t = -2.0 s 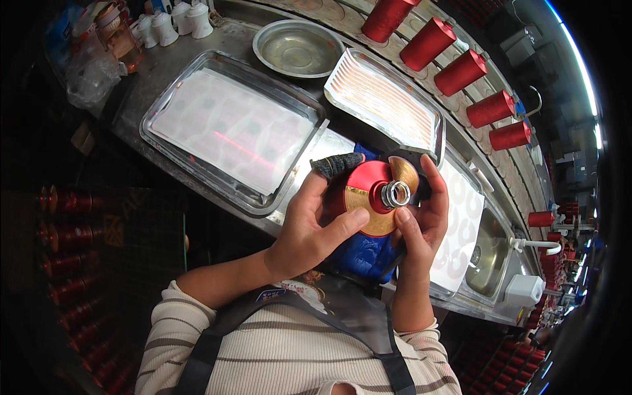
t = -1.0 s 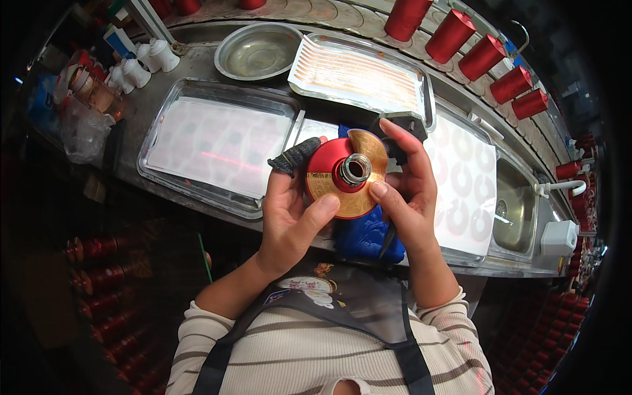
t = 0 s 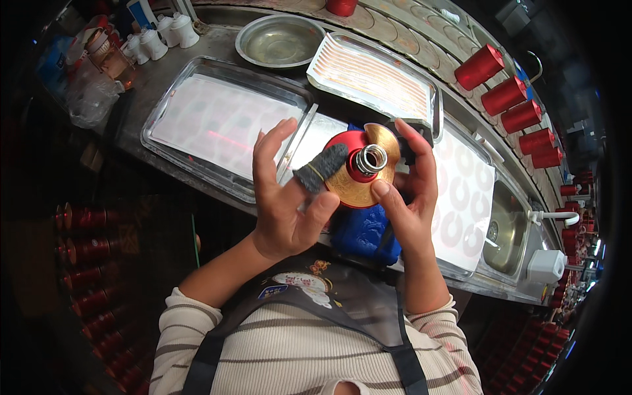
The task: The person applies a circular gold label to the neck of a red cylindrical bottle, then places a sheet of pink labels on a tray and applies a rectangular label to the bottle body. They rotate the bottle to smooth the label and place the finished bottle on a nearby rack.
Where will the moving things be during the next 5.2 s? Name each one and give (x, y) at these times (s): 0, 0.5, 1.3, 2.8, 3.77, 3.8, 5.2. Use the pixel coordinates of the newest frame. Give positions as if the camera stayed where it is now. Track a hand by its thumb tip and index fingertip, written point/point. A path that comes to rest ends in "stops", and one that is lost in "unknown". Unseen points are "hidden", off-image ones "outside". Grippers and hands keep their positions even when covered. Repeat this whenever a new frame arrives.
gold ring label: (365, 173) (370, 164) (353, 169) (352, 173) (353, 173) (352, 173) (366, 162)
dark scraper: (386, 239) (391, 230) (392, 226) (385, 240) (385, 233) (385, 234) (383, 198)
left hand: (335, 200)/(329, 162) (367, 216)/(362, 198) (352, 211)/(329, 126) (355, 186)/(358, 129) (357, 188)/(359, 132) (356, 188)/(358, 132) (363, 199)/(361, 131)
right hand: (374, 181)/(398, 124) (398, 164)/(398, 119) (378, 167)/(395, 112) (365, 190)/(373, 151) (373, 170)/(374, 150) (374, 168)/(374, 149) (384, 222)/(378, 202)

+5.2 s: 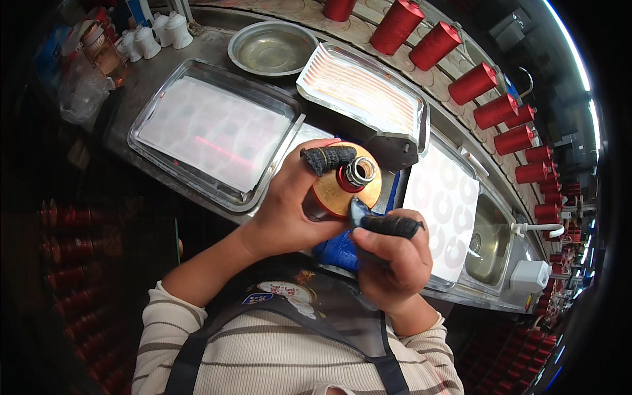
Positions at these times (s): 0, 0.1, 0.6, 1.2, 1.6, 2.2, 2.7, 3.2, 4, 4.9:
red cylindrical bottle: (341, 185) (342, 179) (341, 179) (338, 172) (343, 175) (337, 176) (343, 166) (340, 172) (333, 176) (326, 170)
gold ring label: (349, 182) (350, 173) (349, 174) (347, 170) (351, 171) (348, 171) (350, 161) (347, 166) (342, 175) (332, 166)
dark scraper: (363, 219) (352, 211) (363, 214) (378, 211) (368, 216) (370, 216) (341, 217) (351, 214) (327, 107) (338, 230)
left hand: (344, 216)/(346, 152) (352, 206)/(339, 147) (359, 206)/(338, 154) (340, 219)/(324, 137) (357, 219)/(325, 139) (352, 221)/(331, 143) (345, 204)/(323, 145) (352, 205)/(321, 144) (333, 223)/(316, 132) (338, 210)/(315, 145)
right hand: (364, 240)/(358, 225) (352, 240)/(342, 227) (356, 225)/(353, 220) (368, 214)/(380, 207) (355, 215)/(364, 210) (355, 218)/(367, 210) (330, 215)/(329, 209) (347, 228)/(346, 222) (308, 123)/(315, 104) (343, 235)/(337, 234)

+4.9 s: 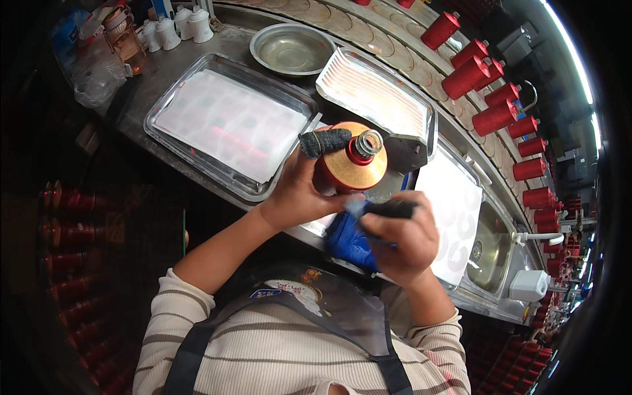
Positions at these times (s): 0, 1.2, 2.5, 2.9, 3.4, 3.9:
red cylindrical bottle: (348, 163) (382, 220) (390, 205) stops
dark scraper: (363, 215) hidden (396, 282) (389, 286) (391, 283) (404, 279)
left hand: (358, 202)/(341, 135) (409, 210)/(378, 175) (389, 240)/(373, 191) (388, 243)/(368, 198) (389, 240)/(365, 193) (268, 164)/(271, 147)
right hand: (366, 222)/(364, 217) (376, 258)/(403, 210) (388, 245)/(396, 218) (386, 247)/(393, 223) (393, 244)/(400, 222) (412, 236)/(414, 218)

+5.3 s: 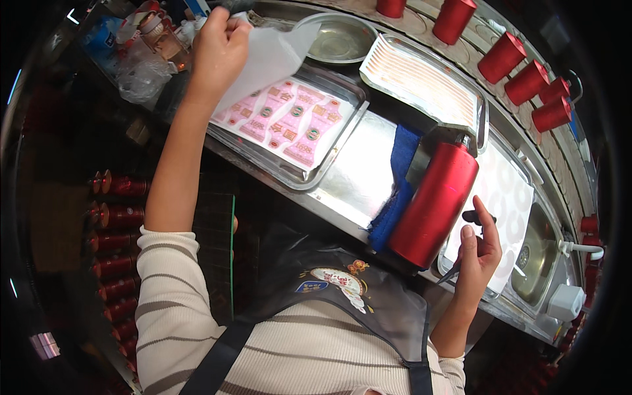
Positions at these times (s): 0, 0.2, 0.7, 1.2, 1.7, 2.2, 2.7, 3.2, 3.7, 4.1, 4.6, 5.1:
dark scraper: (450, 272) (475, 276) (520, 282) (454, 367) (470, 334) (468, 324) (462, 304) (446, 261) (459, 266) hidden hidden hidden
translucent white cover sheet: (265, 59) (335, 24) (531, 207) (462, 344) hidden hidden hidden hidden hidden hidden hidden hidden
pink printed body label: (313, 134) (313, 134) (313, 134) (313, 134) (313, 134) (334, 139) (427, 247) (438, 211) (446, 209) (326, 32) (329, 43) (400, 83)
left hand: (245, 27)/(239, 31) (316, 17)/(310, 19) (359, 108)/(363, 90) (308, 100)/(319, 83) (324, 90)/(322, 85) (342, 134)/(346, 124) (449, 237)/(473, 200) (469, 169)/(466, 160) (469, 161)/(481, 138) (307, 6)/(298, 10) (319, 20)/(318, 14) (391, 57)/(402, 40)
right hand: (462, 226)/(475, 199) (392, 186)/(419, 132) (547, 244)/(539, 243) (469, 355)/(464, 358) (489, 330)/(492, 331) (421, 264)/(447, 224) (426, 264)/(451, 218) (423, 245)/(453, 207) (439, 249)/(471, 214) (444, 246)/(467, 216) (447, 250)/(473, 223) (417, 263)/(457, 215)

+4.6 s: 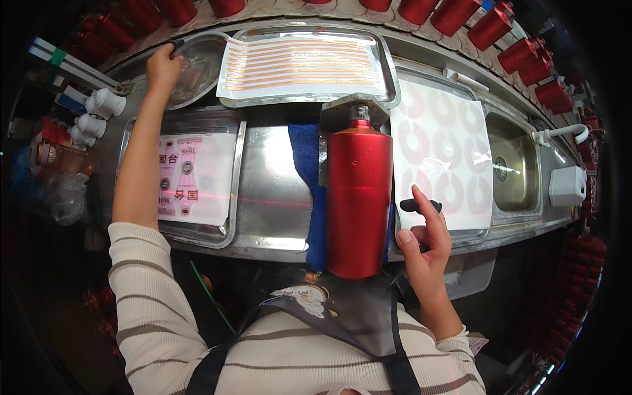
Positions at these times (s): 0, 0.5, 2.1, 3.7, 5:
pink printed body label: (195, 71) (218, 116) (360, 194) stops
left hand: (173, 56)/(170, 50) (178, 101)/(174, 74) (354, 258)/(341, 191) (355, 256)/(345, 190) (338, 235)/(318, 170)
right hand: (395, 233)/(415, 188) (366, 264)/(390, 190) (368, 233)/(383, 163) (362, 230)/(375, 158) (381, 211)/(396, 151)

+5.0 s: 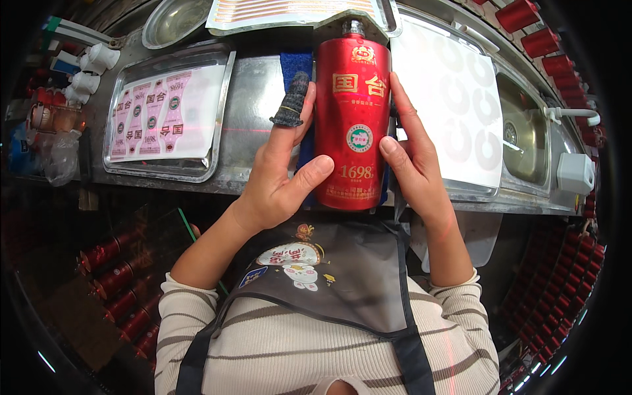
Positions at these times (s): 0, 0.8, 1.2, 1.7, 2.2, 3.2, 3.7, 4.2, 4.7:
dark scraper: (399, 202) (409, 204) (411, 221) (415, 215) hidden hidden (402, 215) (414, 172) (394, 86)
left hand: (329, 160)/(309, 90) (337, 172)/(304, 87) unknown
right hand: (381, 138)/(396, 76) (371, 171)/(394, 81) (371, 192)/(395, 96) (381, 171)/(399, 91) (364, 175)/(376, 92) (365, 175)/(381, 90) (373, 158)/(388, 84) (402, 168)/(419, 132) (396, 65)/(397, 43)

